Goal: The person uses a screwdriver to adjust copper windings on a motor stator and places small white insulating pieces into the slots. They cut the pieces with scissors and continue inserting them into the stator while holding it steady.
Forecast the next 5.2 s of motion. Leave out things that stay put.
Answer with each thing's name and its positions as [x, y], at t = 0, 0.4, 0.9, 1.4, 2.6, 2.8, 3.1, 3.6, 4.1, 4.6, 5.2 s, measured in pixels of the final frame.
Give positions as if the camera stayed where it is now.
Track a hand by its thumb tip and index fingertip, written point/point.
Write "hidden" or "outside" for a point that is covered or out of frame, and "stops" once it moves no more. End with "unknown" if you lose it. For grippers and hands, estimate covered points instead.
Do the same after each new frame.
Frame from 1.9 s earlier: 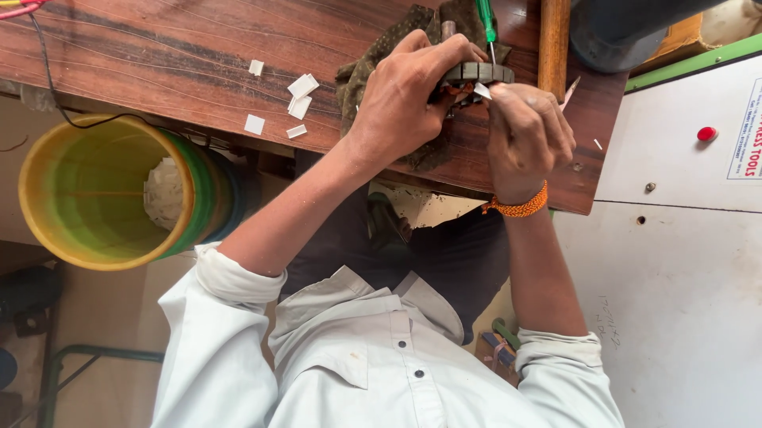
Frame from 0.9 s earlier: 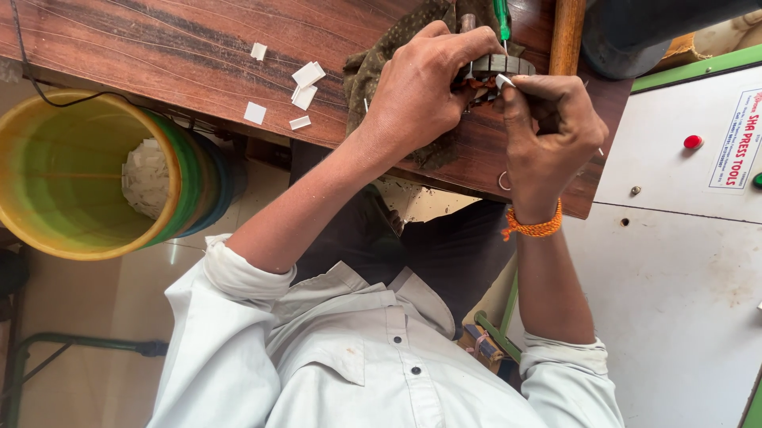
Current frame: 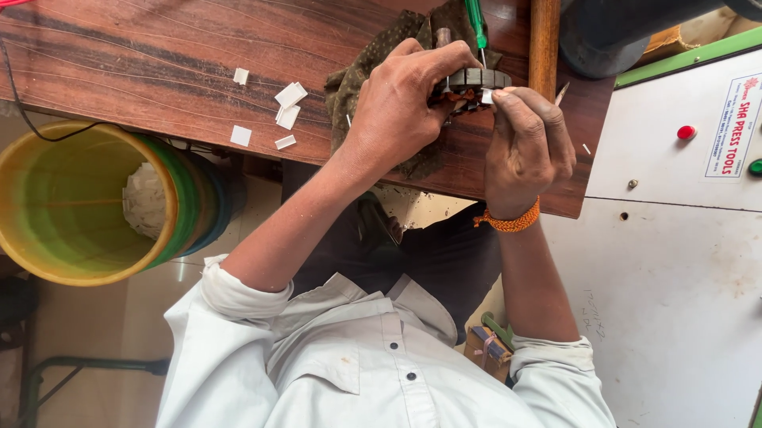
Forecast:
small white insulating piece: [488, 96] [495, 97] [502, 103] [499, 103] [497, 100] [493, 98] [501, 92] [488, 93] [494, 91] [492, 101] [484, 103]
left hand: [452, 95]/[467, 69] [453, 97]/[472, 72] [455, 96]/[475, 78] [456, 97]/[487, 66] [463, 96]/[482, 72] [464, 94]/[482, 68] [465, 96]/[489, 41] [455, 97]/[480, 67] [463, 92]/[485, 61] [458, 97]/[486, 68] [459, 95]/[484, 73]
right hand: [495, 95]/[503, 92] [507, 100]/[507, 95] [516, 100]/[512, 97] [519, 101]/[509, 94] [503, 99]/[508, 95] [498, 103]/[501, 95] [502, 92]/[515, 86] [493, 95]/[503, 94] [497, 91]/[508, 87] [501, 93]/[501, 97] [491, 99]/[497, 101]

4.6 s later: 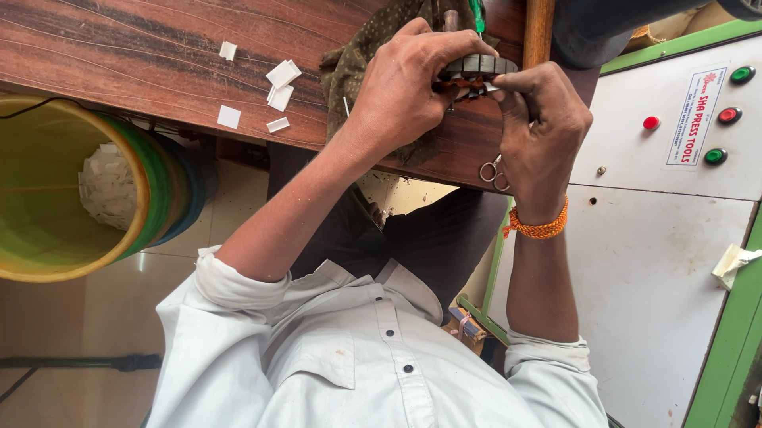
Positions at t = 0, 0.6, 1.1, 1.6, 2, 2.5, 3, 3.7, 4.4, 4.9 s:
motor stator with copper windings: [470, 71] [474, 73] [444, 80] [430, 71] [443, 64] [452, 70] [450, 51] [454, 58] [464, 67] [465, 63]
small white insulating piece: [491, 87] [482, 89] [582, 149] [487, 135] [482, 129] [475, 121] [468, 113] [469, 66] [478, 80] [480, 72]
left hand: [454, 82]/[485, 53] [456, 80]/[483, 57] [440, 98]/[469, 10] [422, 93]/outside [428, 84]/outside [424, 87]/[454, 47] [430, 67]/[447, 28] [435, 80]/[462, 38] [441, 81]/[476, 39] [434, 78]/[467, 51]
right hand: [500, 80]/[500, 83] [489, 85]/[496, 87] [582, 150]/[595, 140] [488, 135]/[494, 132] [442, 98]/[454, 111] [453, 112]/[469, 111] [478, 103]/[487, 106] [480, 68]/[487, 60] [496, 79]/[488, 73] [491, 71]/[496, 69]

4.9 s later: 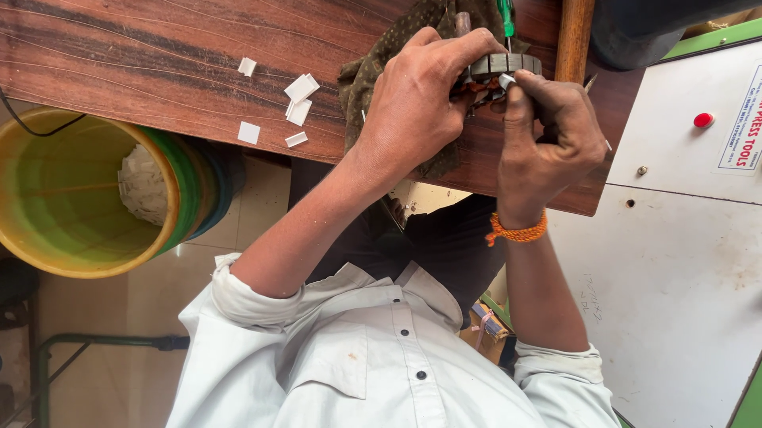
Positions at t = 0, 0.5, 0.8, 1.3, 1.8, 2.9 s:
left hand: [457, 86]/[492, 60] [485, 87]/[502, 46] [485, 92]/[485, 63] [489, 99]/[480, 69] [489, 103]/[485, 75] [483, 85]/[479, 49]
right hand: [518, 80]/[524, 77] [510, 80]/[520, 78] [513, 74]/[519, 81] [509, 95]/[519, 95] [525, 105]/[519, 99] [502, 87]/[504, 75]

